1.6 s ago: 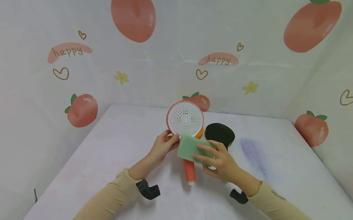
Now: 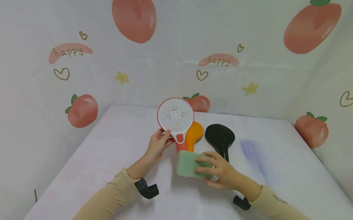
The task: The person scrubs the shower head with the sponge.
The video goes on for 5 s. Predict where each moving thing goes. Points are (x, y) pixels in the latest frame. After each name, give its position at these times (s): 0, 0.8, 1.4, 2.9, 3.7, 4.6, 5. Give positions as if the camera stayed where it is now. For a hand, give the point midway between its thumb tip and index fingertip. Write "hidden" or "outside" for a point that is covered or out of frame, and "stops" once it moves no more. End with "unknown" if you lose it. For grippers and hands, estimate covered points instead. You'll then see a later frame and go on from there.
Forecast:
red shower head: (178, 128) (177, 127) (178, 127) (172, 123) (173, 124) (178, 129) (180, 128)
green sponge: (195, 165) (189, 166) (195, 148) (197, 152) (198, 152) (199, 150) (199, 149)
left hand: (169, 130) (167, 129) (169, 130) (164, 126) (165, 127) (169, 129) (176, 132)
right hand: (199, 175) (193, 176) (198, 159) (199, 161) (200, 161) stops

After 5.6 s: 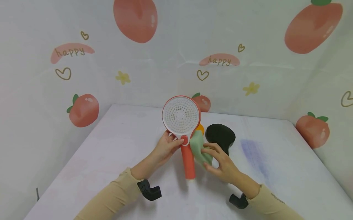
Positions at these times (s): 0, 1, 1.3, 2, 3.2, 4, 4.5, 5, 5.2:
green sponge: (200, 149) (199, 149) (198, 149) (198, 151) (191, 172) (191, 162) (194, 161) (196, 145) (194, 161)
left hand: (179, 133) (181, 135) (183, 134) (180, 132) (175, 128) (174, 129) (173, 128) (175, 130) (172, 128)
right hand: (201, 158) (202, 160) (201, 161) (200, 162) (196, 180) (195, 172) (198, 171) (198, 158) (196, 172)

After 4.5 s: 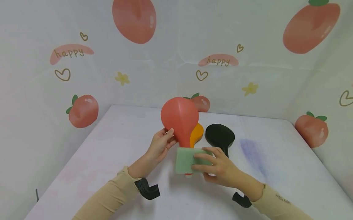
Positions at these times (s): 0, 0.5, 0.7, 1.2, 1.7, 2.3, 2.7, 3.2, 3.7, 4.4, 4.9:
red shower head: (183, 127) (184, 125) (182, 126) (181, 125) (179, 123) (180, 124) (177, 121) (178, 121) (178, 120) (173, 115) (168, 116)
green sponge: (194, 161) (195, 146) (193, 161) (194, 151) (194, 155) (198, 143) (196, 148) (196, 150) (196, 146) (200, 153) (201, 148)
left hand: (172, 129) (174, 131) (171, 128) (170, 128) (169, 125) (171, 126) (167, 124) (168, 124) (168, 123) (162, 118) (158, 116)
right hand: (197, 171) (198, 158) (195, 172) (196, 163) (196, 168) (198, 156) (197, 157) (198, 158) (198, 153) (202, 154) (202, 158)

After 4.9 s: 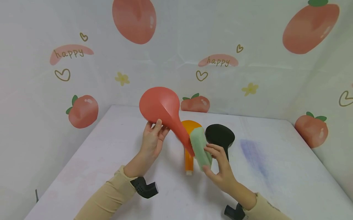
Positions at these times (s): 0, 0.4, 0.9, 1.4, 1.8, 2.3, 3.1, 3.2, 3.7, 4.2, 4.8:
red shower head: (168, 116) (164, 118) (165, 120) (166, 119) (169, 126) (162, 132) (159, 134) stops
green sponge: (201, 149) (191, 156) (207, 143) (210, 139) (218, 134) (229, 132) stops
left hand: (158, 116) (155, 117) (156, 118) (157, 120) (159, 125) (154, 130) (151, 131) (150, 132) (148, 132) (148, 133) (164, 130)
right hand: (202, 158) (193, 168) (207, 151) (211, 144) (220, 139) (231, 137) stops

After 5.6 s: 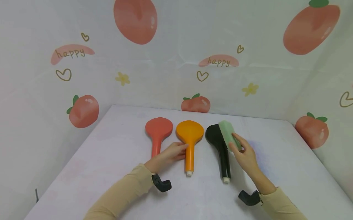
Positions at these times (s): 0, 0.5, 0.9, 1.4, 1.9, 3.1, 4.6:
green sponge: (229, 136) (229, 136) (228, 135) (220, 130) (196, 139) (199, 138) (212, 116)
left hand: (186, 146) (189, 148) (189, 147) (189, 147) (192, 151) (189, 151) (191, 153)
right hand: (231, 139) (230, 140) (229, 139) (220, 136) (197, 153) (201, 150) (213, 124)

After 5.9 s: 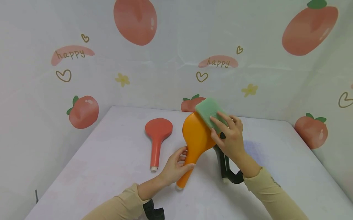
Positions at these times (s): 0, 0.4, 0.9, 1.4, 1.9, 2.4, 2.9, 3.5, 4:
green sponge: (212, 117) (194, 129) (202, 125) (191, 141) (212, 125) (201, 135) (212, 122) (205, 131) (215, 118)
orange shower head: (196, 141) (195, 144) (195, 141) (193, 137) (189, 136) (189, 138) (191, 139) (189, 138) (192, 136)
left hand: (192, 157) (192, 156) (191, 155) (190, 154) (189, 150) (188, 150) (190, 153) stops
right hand: (210, 124) (194, 140) (200, 137) (191, 152) (210, 137) (201, 148) (212, 134) (204, 144) (217, 126)

